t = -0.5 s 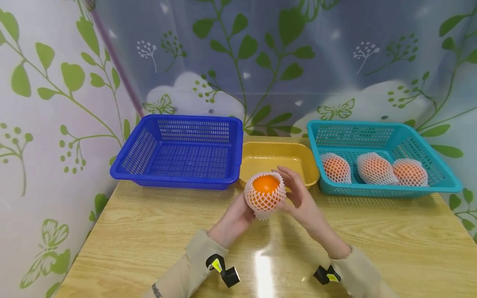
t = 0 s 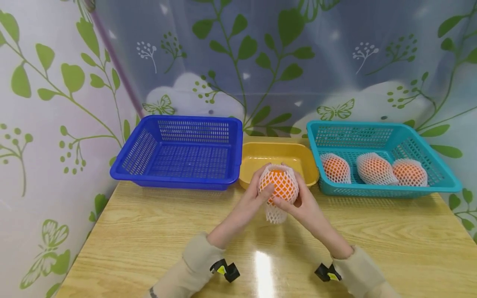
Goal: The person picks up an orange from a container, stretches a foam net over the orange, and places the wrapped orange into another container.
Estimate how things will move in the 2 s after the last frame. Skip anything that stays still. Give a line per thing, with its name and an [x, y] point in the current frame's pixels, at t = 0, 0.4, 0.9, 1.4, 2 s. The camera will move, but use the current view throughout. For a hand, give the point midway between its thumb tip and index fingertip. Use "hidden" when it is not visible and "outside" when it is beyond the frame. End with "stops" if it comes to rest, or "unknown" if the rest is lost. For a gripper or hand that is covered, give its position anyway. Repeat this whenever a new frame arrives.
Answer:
orange in white foam net: [278, 188] [271, 193] [274, 190] [284, 185] [368, 155]
right hand: [277, 180] [269, 186] [274, 184] [283, 177] [362, 148]

